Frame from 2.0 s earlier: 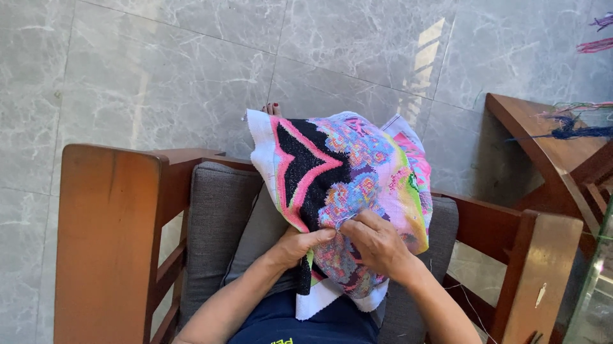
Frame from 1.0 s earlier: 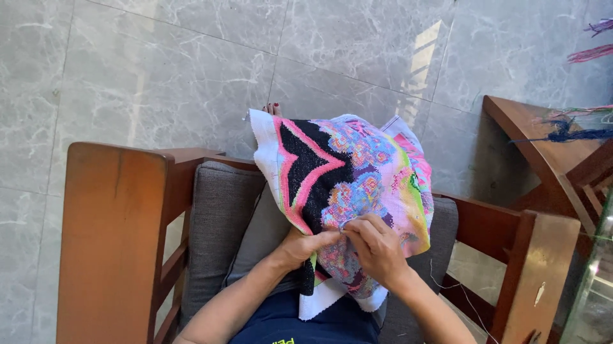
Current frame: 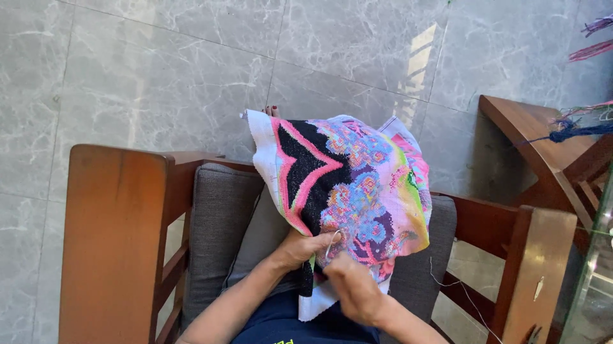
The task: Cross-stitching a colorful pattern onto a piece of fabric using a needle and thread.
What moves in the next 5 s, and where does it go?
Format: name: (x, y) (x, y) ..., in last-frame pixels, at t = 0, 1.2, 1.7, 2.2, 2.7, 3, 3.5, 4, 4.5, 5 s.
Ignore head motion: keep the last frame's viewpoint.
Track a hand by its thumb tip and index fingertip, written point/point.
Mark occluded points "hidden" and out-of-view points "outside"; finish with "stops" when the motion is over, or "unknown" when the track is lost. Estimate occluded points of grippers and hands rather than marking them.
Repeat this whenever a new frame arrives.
needle with white thread: (329, 252) (343, 232) (344, 231) (346, 227) (348, 224) (345, 223) (346, 225) (343, 230) (341, 225) (379, 197)
left hand: (339, 237)/(340, 226) (342, 234)/(340, 212) (341, 226)/(336, 206) (342, 223)/(340, 215) (340, 223)/(339, 221) (339, 221)/(335, 221) (341, 224)/(333, 223) (330, 241)/(334, 240) (342, 244)/(341, 229) (345, 240)/(343, 217)
right hand: (332, 274)/(334, 280) (349, 234)/(348, 235) (352, 232)/(346, 233) (352, 232)/(350, 231) (350, 232)/(350, 227) (346, 231)/(348, 227) (347, 231)/(350, 228) (338, 242)/(352, 215) (348, 222)/(348, 227) (388, 192)/(384, 194)

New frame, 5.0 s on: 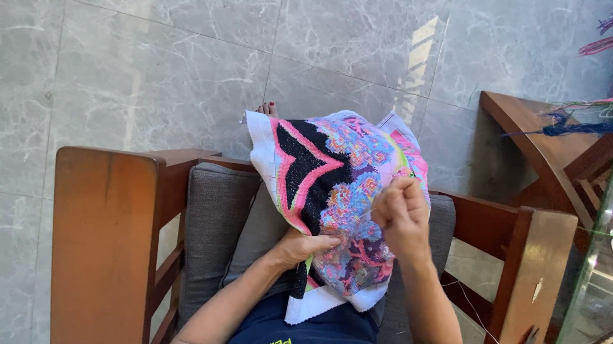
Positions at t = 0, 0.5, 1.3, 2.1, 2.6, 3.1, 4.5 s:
needle with white thread: (377, 199) (352, 220) (343, 226) (343, 225) (346, 228) (332, 229) (348, 271)
left hand: (342, 241)/(341, 218) (335, 229)/(336, 210) (336, 232)/(334, 211) (337, 232)/(334, 210) (338, 233)/(336, 209) (339, 239)/(338, 213) (340, 240)/(340, 209)
right hand: (387, 193)/(382, 196) (361, 232)/(355, 229) (364, 231)/(348, 230) (353, 225)/(346, 229) (353, 226)/(349, 226) (340, 237)/(334, 231) (352, 299)/(342, 299)

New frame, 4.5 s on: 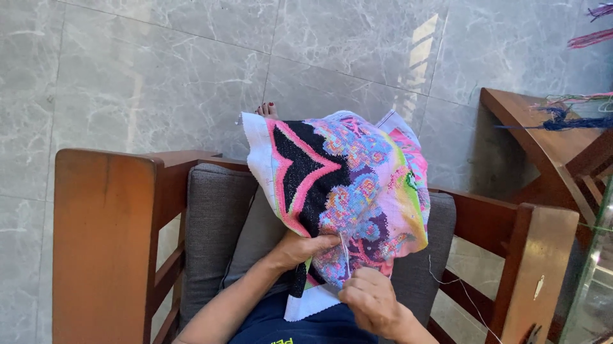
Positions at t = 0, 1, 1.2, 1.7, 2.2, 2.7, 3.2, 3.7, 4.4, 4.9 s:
needle with white thread: (348, 269) (346, 239) (345, 245) (345, 232) (345, 231) (344, 231) (344, 225) (343, 227) (335, 228) (329, 239)
left hand: (341, 239)/(340, 208) (342, 239)/(343, 213) (342, 239)/(342, 212) (343, 240)/(345, 217) (342, 239)/(343, 214) (341, 240)/(341, 214) (335, 229)/(336, 205) (336, 231)/(335, 210) (340, 236)/(339, 210) (341, 239)/(338, 224)
right hand: (352, 298)/(342, 298) (360, 243)/(353, 239) (355, 255)/(347, 248) (357, 239)/(351, 230) (359, 237)/(350, 228) (360, 232)/(348, 229) (353, 228)/(347, 227) (350, 227)/(345, 230) (338, 235)/(335, 228) (317, 262)/(307, 264)

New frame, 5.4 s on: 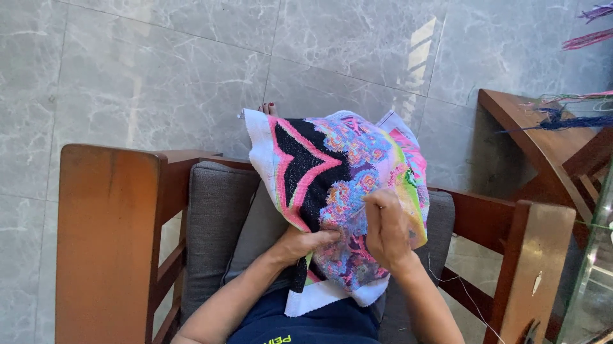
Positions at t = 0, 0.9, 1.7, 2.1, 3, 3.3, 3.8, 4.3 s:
needle with white thread: (362, 204) (343, 223) (342, 223) (342, 221) (342, 223) (342, 221) (340, 220) (335, 224)
left hand: (341, 233)/(341, 212) (336, 229)/(336, 205) (337, 227)/(334, 198) (335, 226)/(335, 201) (335, 229)/(334, 208) (334, 226)/(333, 200) (337, 224)/(332, 201) (340, 228)/(340, 205)
right hand: (374, 205)/(359, 201) (357, 230)/(348, 223) (357, 226)/(348, 225) (352, 224)/(348, 221) (361, 226)/(347, 225) (354, 224)/(348, 225) (347, 222)/(341, 223) (344, 224)/(345, 219)

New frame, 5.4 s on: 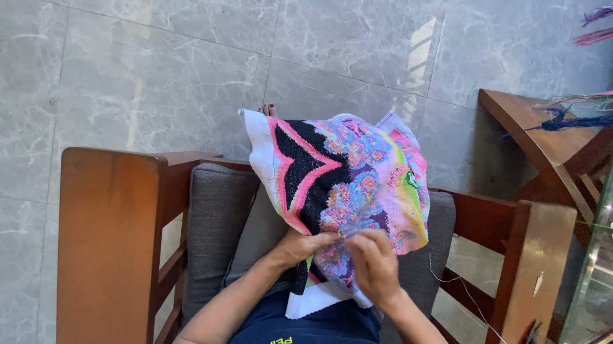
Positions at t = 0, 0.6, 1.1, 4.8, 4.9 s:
colorful cross-stitch fabric: (342, 198) (342, 195) (342, 196) (354, 282) (353, 234)
needle with white thread: (345, 238) (344, 229) (336, 228) hidden hidden
left hand: (340, 235)/(341, 210) (341, 233)/(341, 207) (339, 235)/(338, 212) (350, 306)/(350, 276) (362, 317)/(359, 284)
right hand: (353, 245)/(349, 239) (356, 234)/(348, 226) (342, 230)/(345, 226) unknown

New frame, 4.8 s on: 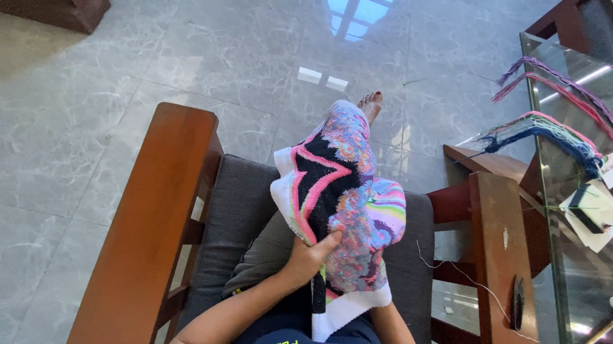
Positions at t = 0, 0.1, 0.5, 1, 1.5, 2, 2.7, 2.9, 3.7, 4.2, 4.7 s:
colorful cross-stitch fabric: (343, 215) (344, 218) (347, 220) (352, 219) (359, 156) (358, 137) (348, 141) (346, 142) (344, 137) (344, 133) (340, 139)
needle with white thread: hidden hidden hidden hidden hidden (388, 169) (383, 162) (380, 162) (377, 156) (378, 163) (373, 162)
left hand: (341, 234)/(340, 215) (350, 235)/(347, 213) (348, 234)/(352, 217) (337, 234)/(357, 234) (376, 176)/(370, 172) (369, 169)/(363, 167) (365, 171)/(359, 171) (363, 170)/(356, 168) (364, 170)/(356, 167) (367, 170)/(360, 167) (364, 157)/(352, 171)

